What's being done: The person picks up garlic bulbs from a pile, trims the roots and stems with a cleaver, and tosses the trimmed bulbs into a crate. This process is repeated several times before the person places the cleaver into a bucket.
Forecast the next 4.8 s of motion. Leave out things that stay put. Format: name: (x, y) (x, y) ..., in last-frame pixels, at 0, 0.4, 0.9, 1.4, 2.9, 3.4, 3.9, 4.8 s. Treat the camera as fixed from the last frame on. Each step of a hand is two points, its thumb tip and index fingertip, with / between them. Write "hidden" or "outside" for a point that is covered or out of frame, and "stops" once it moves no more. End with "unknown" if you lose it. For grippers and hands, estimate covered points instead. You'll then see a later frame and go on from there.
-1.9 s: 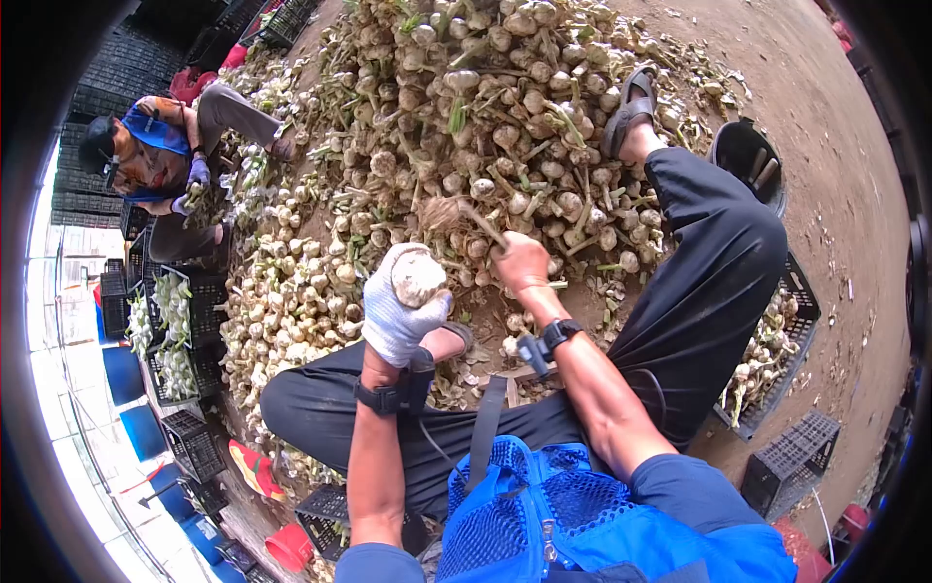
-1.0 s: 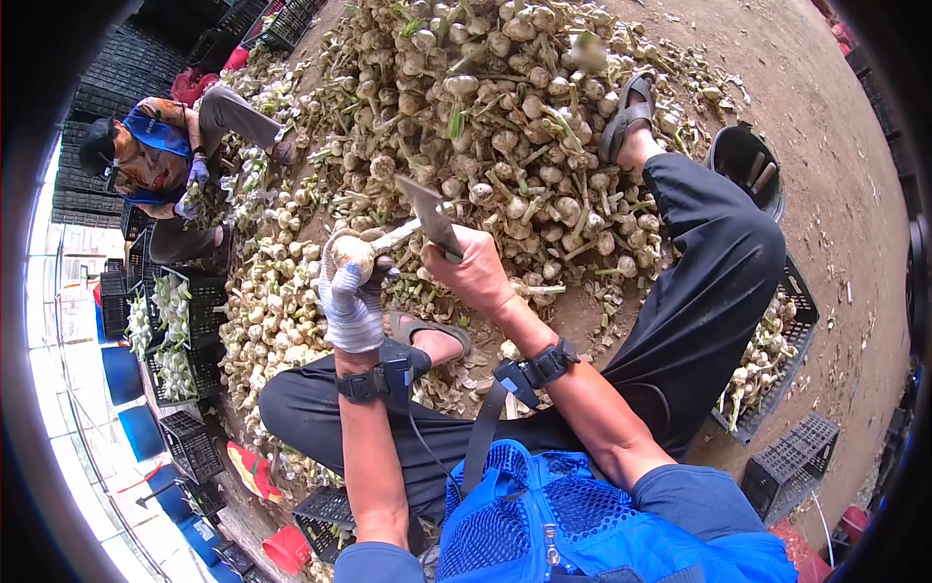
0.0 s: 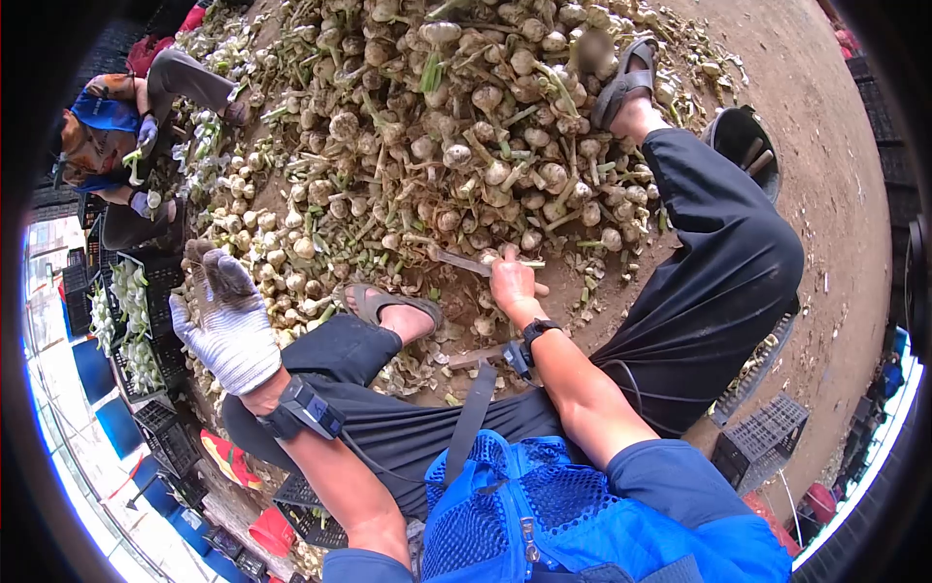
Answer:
cleaver: (466, 264) (457, 220) (420, 197) (364, 284) (414, 201) (502, 216) (593, 147) (502, 161)
garlic bulb: (491, 259) (442, 243) (345, 232) (360, 242) (298, 257) (146, 341) hidden hidden
garlic bulb: hidden hidden hidden hidden hidden hidden (506, 252) (453, 180)
left hand: (174, 297)/(193, 245) (273, 255)/(266, 227) (365, 257)/(349, 209) (385, 265)/(361, 227) (291, 292)/(314, 223) (141, 354)/(143, 294) (514, 263)/(490, 237) (457, 203)/(459, 174)
right hand: (500, 274)/(500, 270) (448, 260)/(458, 250) (388, 248)/(400, 238) (407, 272)/(413, 258) (397, 245)/(401, 251) (496, 243)/(502, 246) (556, 163)/(555, 169) (501, 180)/(511, 188)

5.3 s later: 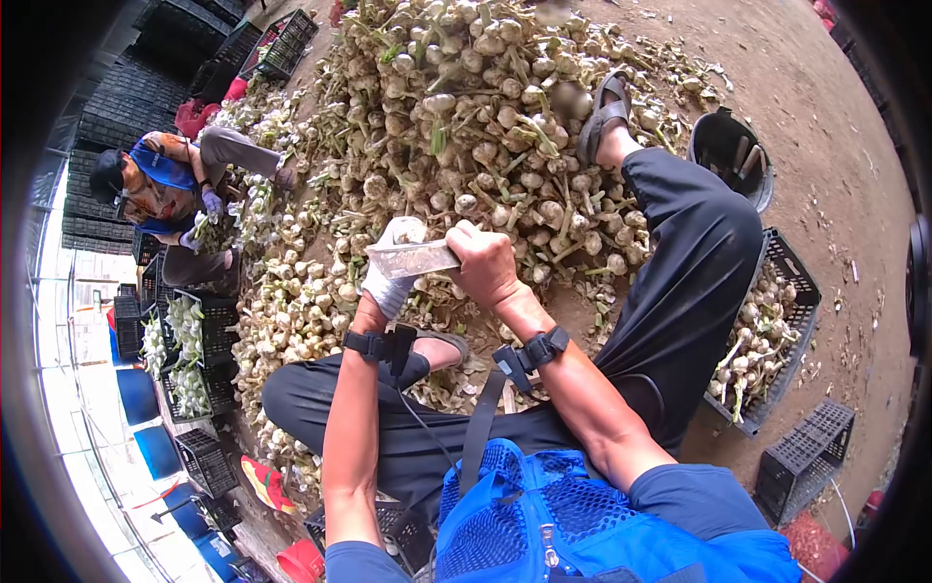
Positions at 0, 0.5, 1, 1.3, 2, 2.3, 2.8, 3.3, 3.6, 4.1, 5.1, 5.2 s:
cleaver: (417, 259) (421, 270) (480, 226) (449, 221) (465, 191) (421, 225) (524, 209) (566, 175) (549, 180) (476, 197) (447, 255) (477, 235)
garlic bulb: (408, 233) (407, 253) (415, 260) (395, 249) (389, 256) (380, 259) (226, 311) hidden hidden hidden hidden hidden
garlic bulb: (508, 329) (508, 329) (508, 329) (508, 329) (508, 329) (508, 329) (508, 329) (508, 329) (509, 330) (435, 240) (396, 271) (390, 267)
left hand: (428, 250)/(421, 234) (427, 270)/(424, 256) (443, 270)/(434, 259) (414, 250)/(412, 229) (408, 256)/(396, 236) (397, 249)/(399, 242) (228, 329)/(241, 309) (517, 328)/(493, 326) (523, 334)/(497, 332) (440, 254)/(443, 237) (418, 283)/(405, 259) (414, 275)/(398, 252)
right hand: (443, 256)/(455, 244) (438, 264)/(451, 256) (474, 249)/(480, 253) (428, 252)/(424, 265) (432, 229)/(437, 239) (424, 245)/(428, 245) (507, 236)/(506, 241) (533, 196)/(534, 205) (519, 202)/(519, 210) (479, 212)/(489, 220) (464, 267)/(473, 264) (477, 259)/(484, 264)

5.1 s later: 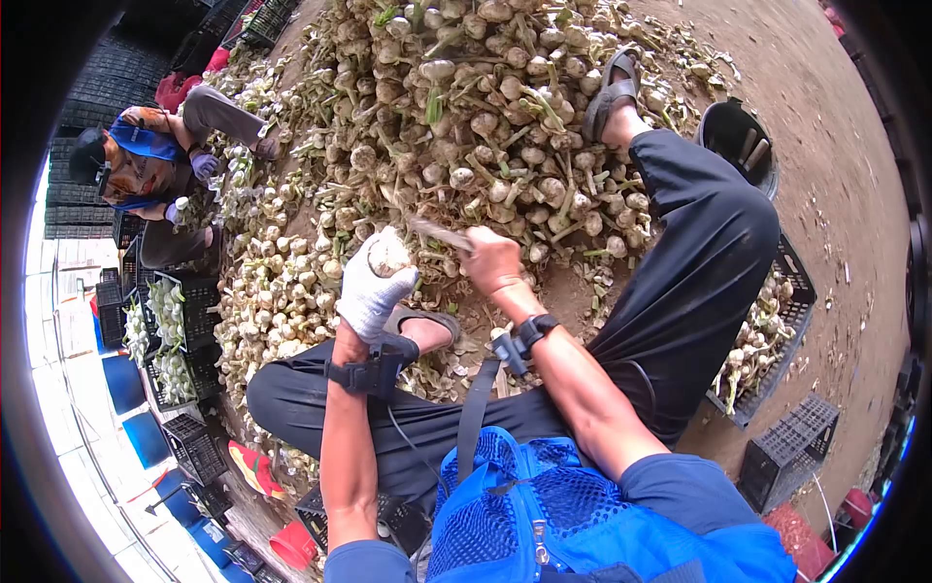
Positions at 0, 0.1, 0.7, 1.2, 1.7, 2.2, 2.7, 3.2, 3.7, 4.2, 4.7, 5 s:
cleaver: (443, 235) (475, 213) (458, 178) (412, 220) (528, 181) (576, 147) (555, 152) (439, 202) (395, 251) (437, 219) (439, 194) (461, 175)
garlic bulb: (389, 255) (383, 250) (374, 248) (361, 252) (205, 296) hidden hidden hidden hidden hidden hidden hidden
garlic bulb: (517, 303) (517, 303) (517, 303) (517, 303) (517, 303) (517, 303) (500, 285) (402, 201) (394, 227) (395, 244) (359, 228) (358, 240)
left hand: (414, 268)/(399, 241) (410, 260)/(391, 233) (394, 249)/(384, 224) (377, 240)/(376, 235) (230, 291)/(238, 268) (525, 310)/(502, 308) (512, 290)/(494, 284) (418, 212)/(399, 187) (411, 239)/(394, 221) (419, 248)/(401, 232) (361, 236)/(376, 206) (383, 238)/(369, 206)
right hand: (461, 247)/(471, 244) (474, 238)/(481, 244) (428, 221)/(434, 230) (417, 243)/(426, 244) (509, 206)/(505, 212) (539, 170)/(540, 177) (524, 178)/(520, 184) (455, 218)/(468, 213) (432, 249)/(438, 241) (458, 236)/(467, 236) (414, 237)/(412, 246) (426, 219)/(431, 229)

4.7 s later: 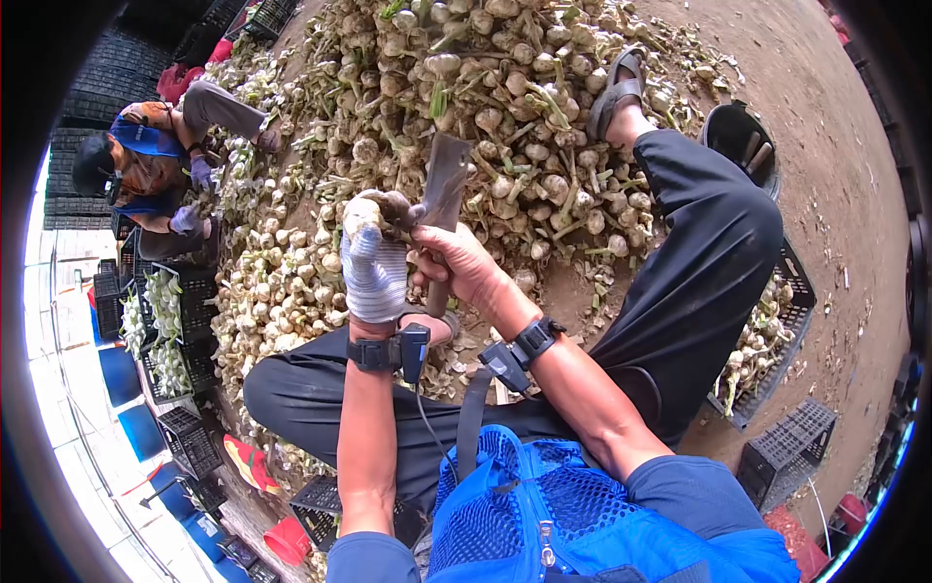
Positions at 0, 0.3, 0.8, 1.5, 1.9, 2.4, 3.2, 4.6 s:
cleaver: (444, 187) (468, 168) (428, 231) (586, 136) (581, 136) (473, 161) (413, 252) (459, 210)
garlic bulb: (363, 219) (361, 231) (371, 244) hidden hidden hidden hidden hidden
garlic bulb: (524, 280) (524, 280) (524, 280) (524, 280) (527, 278) (439, 197) (392, 230) (377, 227)
left hand: (366, 227)/(381, 197) (387, 229)/(374, 197) (392, 229)/(394, 228) (500, 263)/(486, 257) (539, 280)/(509, 282) (453, 201)/(448, 190) (423, 261)/(416, 244) (419, 236)/(377, 201)
right hand: (418, 230)/(416, 239) (431, 211)/(435, 222) (422, 232)/(431, 231) (552, 156)/(550, 162) (547, 158)/(546, 167) (487, 188)/(499, 187) (434, 240)/(447, 235) (450, 247)/(452, 256)

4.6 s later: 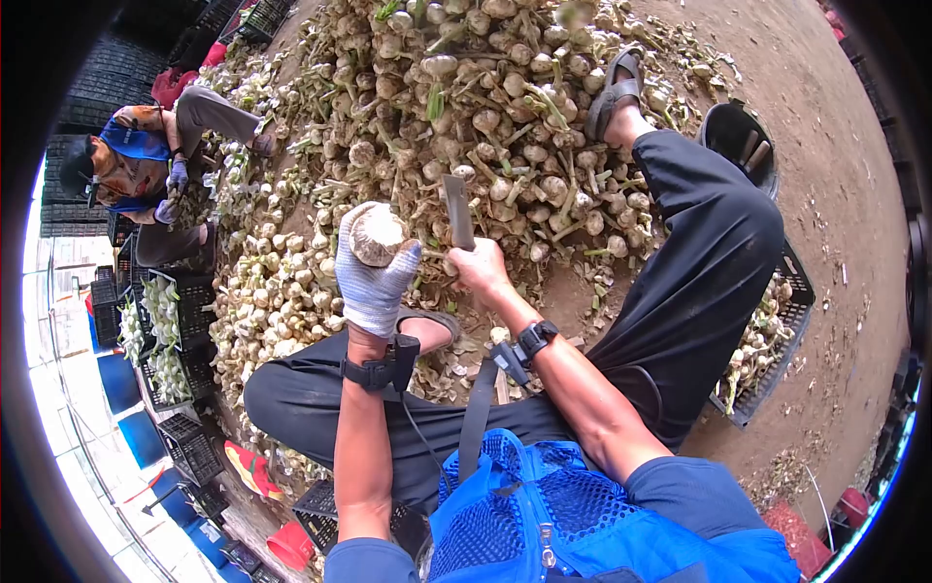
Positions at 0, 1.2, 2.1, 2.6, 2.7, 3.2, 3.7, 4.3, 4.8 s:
cleaver: (459, 214) (490, 228) (537, 184) (517, 172) (497, 171) (400, 248) (462, 208) (456, 192) (451, 173)
garlic bulb: (377, 235) (237, 273) hidden hidden hidden hidden hidden hidden hidden
garlic bulb: (499, 335) (499, 335) (503, 324) (446, 207) (438, 203) (402, 226) (409, 253) (394, 235) (379, 243)
left hand: (419, 243)/(376, 208) (204, 275)/(216, 252) (511, 338)/(509, 331) (439, 206)/(446, 203) (426, 201)/(440, 199) (426, 246)/(421, 239) (432, 262)/(423, 242) (418, 250)/(401, 209) (404, 239)/(396, 222)
right hand: (450, 252)/(451, 261) (487, 263)/(491, 263) (513, 210)/(514, 216) (501, 203)/(500, 215) (492, 204)/(494, 213) (432, 249)/(444, 240) (478, 230)/(487, 232) (429, 227)/(423, 237) (433, 211)/(438, 221)

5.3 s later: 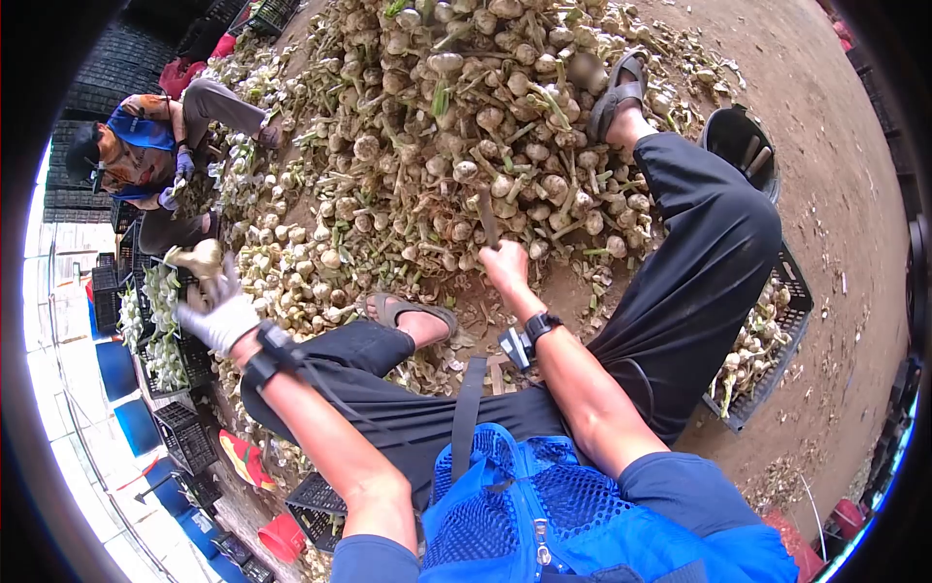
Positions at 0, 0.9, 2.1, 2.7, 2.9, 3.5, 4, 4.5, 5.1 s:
cleaver: (488, 219) (523, 194) (405, 253) (436, 195) (446, 180) (403, 210) (501, 205) (518, 198) (507, 188)
garlic bulb: hidden (475, 274) (386, 229) (347, 227) (350, 235) (363, 245) hidden hidden hidden
left hand: (192, 294)/(203, 261) (480, 262)/(472, 270) (414, 254)/(410, 240) (344, 229)/(365, 218) (367, 241)/(340, 197) (383, 233)/(380, 220) (303, 239)/(290, 232) (452, 267)/(453, 259) (442, 231)/(448, 232)
right hand: (486, 252)/(490, 254) (505, 219)/(505, 229) (434, 243)/(444, 242) (414, 229)/(417, 246) (412, 227)/(417, 237) (423, 239)/(424, 236) (482, 237)/(484, 246) (496, 224)/(497, 233) (483, 209)/(489, 223)

